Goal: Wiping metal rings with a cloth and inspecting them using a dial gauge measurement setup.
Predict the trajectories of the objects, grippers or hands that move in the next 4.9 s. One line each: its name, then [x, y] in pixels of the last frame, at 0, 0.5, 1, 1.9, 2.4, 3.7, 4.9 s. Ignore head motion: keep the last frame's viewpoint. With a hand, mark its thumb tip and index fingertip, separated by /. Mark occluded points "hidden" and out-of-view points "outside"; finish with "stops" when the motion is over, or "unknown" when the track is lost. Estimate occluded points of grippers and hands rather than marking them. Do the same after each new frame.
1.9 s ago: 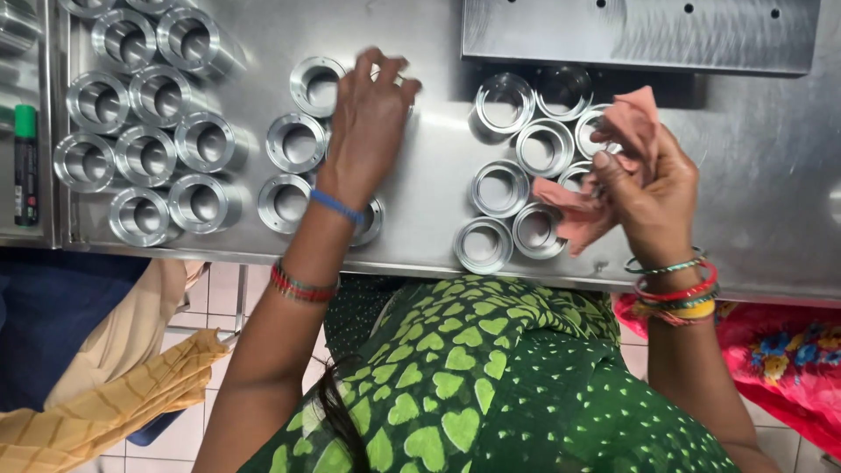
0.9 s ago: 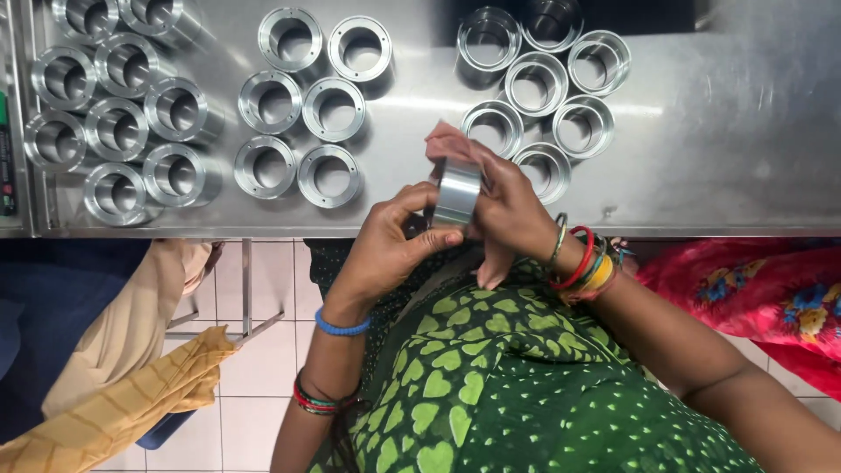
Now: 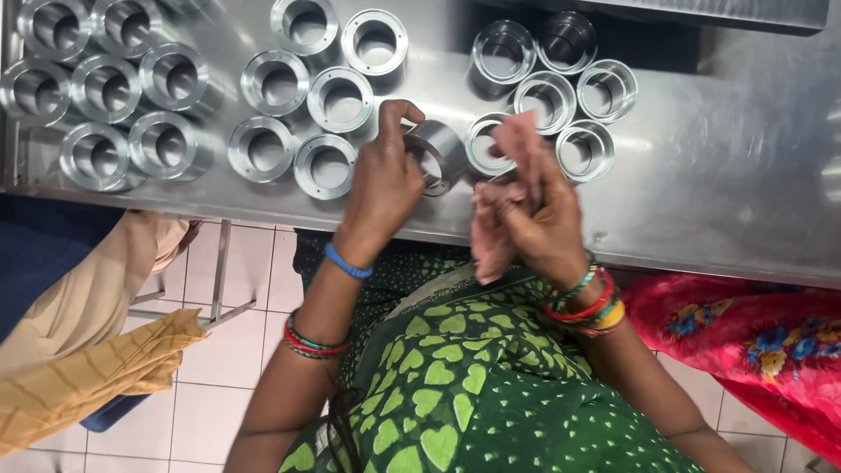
pink cloth: [506, 191] [608, 188] [512, 130] [541, 160] [605, 176] [528, 194] [658, 185]
metal ring: [431, 158] [391, 181] stops
metal ring: [491, 145] [496, 143] [546, 169] [502, 131] hidden [420, 122] [420, 122]
metal ring: [503, 53] [503, 53] [503, 53] [503, 53] [503, 53] [513, 160] [469, 73]
metal ring: [562, 181] [562, 181] [562, 181] [562, 181] [562, 181] hidden [526, 195]
left hand: [408, 150]/[406, 104] [461, 187]/[484, 172] [499, 225]/[504, 199] [473, 166]/[464, 55] [433, 108]/[438, 108] [511, 213]/[510, 182] [488, 221]/[498, 217]
right hand: [490, 195]/[513, 129] [602, 164]/[622, 153] [510, 176]/[505, 114] [502, 180]/[529, 104] [594, 156]/[615, 107] [517, 175]/[501, 135] [651, 215]/[651, 165]

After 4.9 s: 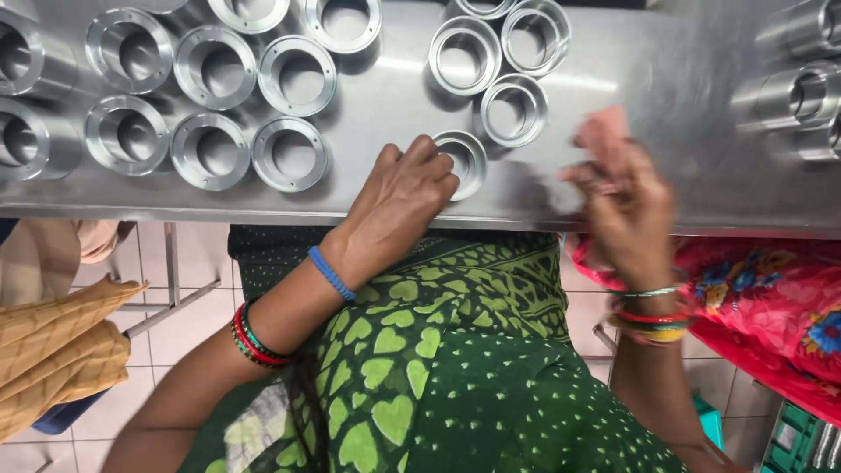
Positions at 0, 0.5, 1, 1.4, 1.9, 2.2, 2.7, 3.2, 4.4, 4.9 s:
pink cloth: [602, 151] [465, 139] [483, 146] [491, 175] [562, 183] [549, 148] [498, 110] [521, 113] [519, 160] [522, 136]
metal ring: [453, 166] [465, 184] [456, 168] [440, 132] [397, 162] [373, 178] stops
metal ring: [464, 55] [464, 55] [464, 55] [464, 55] [464, 55] [470, 98] [495, 158] [478, 135] [396, 112] [396, 112]
metal ring: [513, 110] [513, 110] [513, 110] [513, 110] [513, 110] [513, 110] [513, 110] hidden hidden [500, 176]
left hand: [431, 198]/[441, 193] [461, 231]/[464, 206] [448, 225]/[450, 183] [428, 151]/[432, 80] [425, 144]/[442, 133] [451, 148]/[458, 132] [485, 206]/[487, 178] [467, 187]/[454, 152] [518, 193]/[511, 169] [514, 217]/[508, 190]
right hand: [596, 184]/[593, 130] [462, 188]/[453, 138] [475, 182]/[469, 125] [466, 187]/[486, 124] [558, 155]/[566, 130] [542, 149]/[559, 97] [490, 166]/[479, 114] [505, 159]/[519, 88] [542, 198]/[542, 139] [507, 177]/[506, 125]

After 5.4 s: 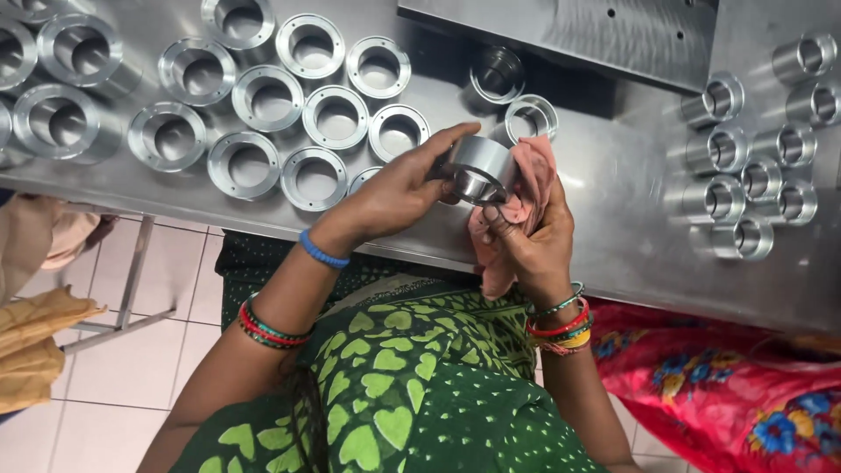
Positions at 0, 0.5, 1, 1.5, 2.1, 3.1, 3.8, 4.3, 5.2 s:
pink cloth: [520, 204] [532, 234] [496, 204] [425, 148] [338, 128] outside outside [262, 31] [454, 202]
metal ring: [336, 117] [336, 117] [336, 117] [336, 117] hidden [206, 9] [202, 15] [197, 9] outside
metal ring: [378, 67] [378, 67] [378, 67] [378, 67] [338, 65] outside outside outside hidden
metal ring: [368, 181] [368, 181] [368, 181] [368, 181] [316, 200] [221, 84] [220, 122] stops
metal ring: [398, 133] [398, 133] [398, 133] [398, 133] [348, 120] outside outside [257, 1] [257, 1]
metal ring: [478, 171] [455, 209] [445, 202] [445, 202] [393, 193] [276, 58] [243, 86] [212, 51] [212, 51]
metal ring: [530, 120] [530, 120] [530, 120] [530, 120] [530, 120] [530, 120] [530, 120] [530, 120] [437, 230]
metal ring: [238, 16] [238, 16] [238, 16] [238, 16] [238, 16] outside outside outside hidden
metal ring: [310, 46] [310, 46] [310, 46] [310, 46] [271, 48] [169, 6] hidden hidden hidden
metal ring: [197, 71] [197, 71] [197, 71] [197, 71] [197, 71] [76, 32] [66, 76] stops
metal ring: [268, 97] [268, 97] [268, 97] [268, 97] [209, 99] hidden [151, 88] stops
left hand: [455, 193]/[478, 133] [442, 189]/[456, 174] [406, 293]/[427, 285] [333, 243]/[347, 231] [295, 129]/[288, 62] [188, 13]/outside [200, 7]/outside [188, 16]/outside [445, 260]/[435, 247]
right hand: [488, 209]/[526, 152] [534, 211]/[555, 180] [496, 194]/[498, 176] [418, 151]/[416, 131] [312, 182]/[320, 116] [215, 70]/outside [221, 75]/outside [256, 81]/[256, 51] [443, 219]/[450, 189]

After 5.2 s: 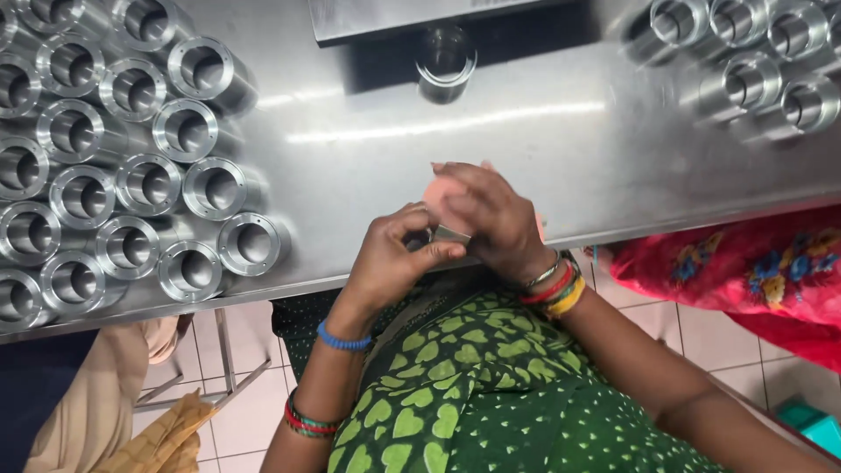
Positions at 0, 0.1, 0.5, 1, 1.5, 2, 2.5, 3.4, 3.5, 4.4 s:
pink cloth: [447, 197] [445, 172] [463, 175] [513, 185] [533, 197] [570, 199] [443, 186] [481, 208] [472, 215] [390, 115]
metal ring: [449, 226] [454, 216] [466, 214] [456, 183] [378, 198] [313, 152] stops
metal ring: [445, 66] [445, 66] [445, 66] [445, 66] [445, 66] [461, 99] [440, 220] [408, 189] [404, 191] [284, 145]
left hand: [461, 256]/[449, 245] [456, 264]/[453, 237] [477, 260]/[471, 238] [430, 216]/[426, 151] [357, 184]/[360, 162] [452, 141]/[464, 132] [432, 268]/[434, 249] [372, 218]/[359, 148] [371, 215]/[352, 150] [285, 159]/[285, 105]
right hand: [443, 217]/[437, 187] [438, 222]/[433, 174] [459, 216]/[452, 169] [470, 211]/[480, 157] [517, 186]/[516, 147] [531, 185]/[531, 142] [435, 240]/[408, 186] [410, 232]/[416, 170] [409, 238]/[411, 175] [437, 121]/[428, 95]

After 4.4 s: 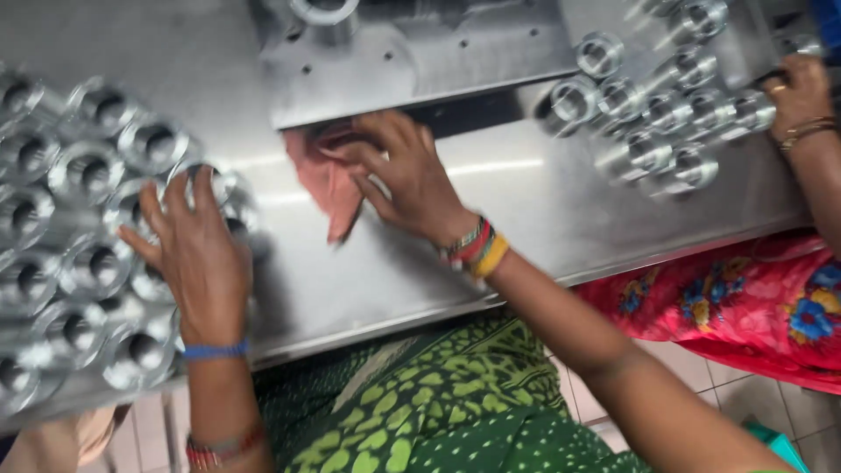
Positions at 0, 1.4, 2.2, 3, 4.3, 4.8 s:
pink cloth: [328, 173] hidden [306, 135] stops
metal ring: [226, 217] [174, 242] stops
metal ring: hidden outside [535, 83] [370, 176] stops
metal ring: hidden [559, 81] [557, 151] outside [412, 191] [354, 169]
metal ring: hidden [599, 91] [599, 91] hidden outside outside
left hand: [219, 232]/[212, 183] outside [489, 156]/[492, 142] [424, 66]/[415, 62] [445, 227]/[423, 219] [425, 22]/outside
right hand: [357, 177]/[342, 156] outside [539, 183]/[544, 165] outside outside outside

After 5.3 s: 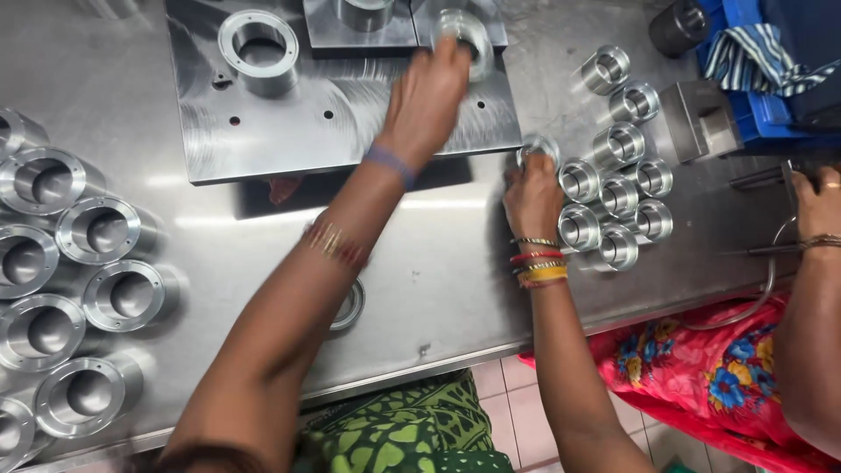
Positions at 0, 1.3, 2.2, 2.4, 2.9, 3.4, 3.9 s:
metal ring: [463, 46] [383, 308] stops
metal ring: [536, 155] outside outside [477, 79] [380, 244] [341, 264] [341, 264]
metal ring: [577, 181] hidden [568, 178] [572, 150] [439, 2] [421, 3] [429, 267]
left hand: [452, 81]/[456, 70] [460, 36]/[472, 6] [474, 18]/[468, 4] [458, 110]/[463, 105] [386, 281]/[377, 266] [367, 318]/[355, 282] [358, 319]/[342, 263]
right hand: [516, 175]/[530, 157] [560, 124]/[568, 106] [548, 188]/[564, 178] [568, 163]/[573, 165] [440, 52]/[432, 29] [415, 38]/[415, 25] [421, 302]/[422, 286]

